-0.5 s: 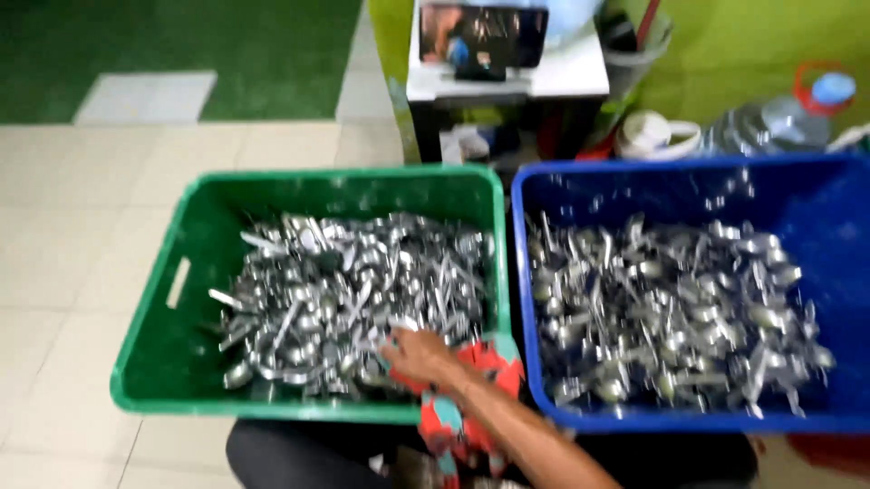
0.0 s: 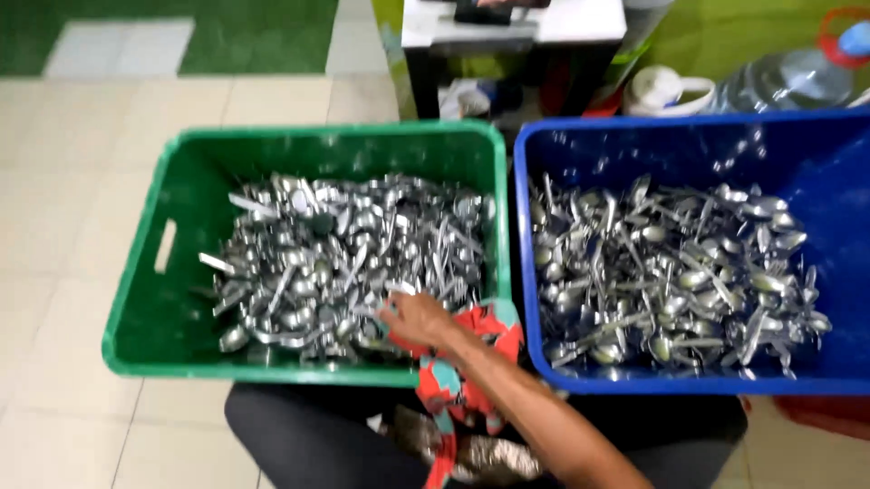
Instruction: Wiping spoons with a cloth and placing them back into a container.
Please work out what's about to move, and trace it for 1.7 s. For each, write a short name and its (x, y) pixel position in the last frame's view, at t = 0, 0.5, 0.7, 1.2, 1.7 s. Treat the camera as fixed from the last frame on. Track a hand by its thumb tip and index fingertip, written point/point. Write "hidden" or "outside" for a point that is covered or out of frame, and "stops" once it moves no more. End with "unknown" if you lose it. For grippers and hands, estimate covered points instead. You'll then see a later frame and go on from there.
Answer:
red and teal patterned cloth: (459, 360) (449, 357) (442, 351) (447, 343) (446, 337)
right hand: (385, 312)/(397, 308) (391, 285)/(394, 256) (384, 282)/(396, 255) (387, 278)/(407, 262) (398, 263)/(402, 241)

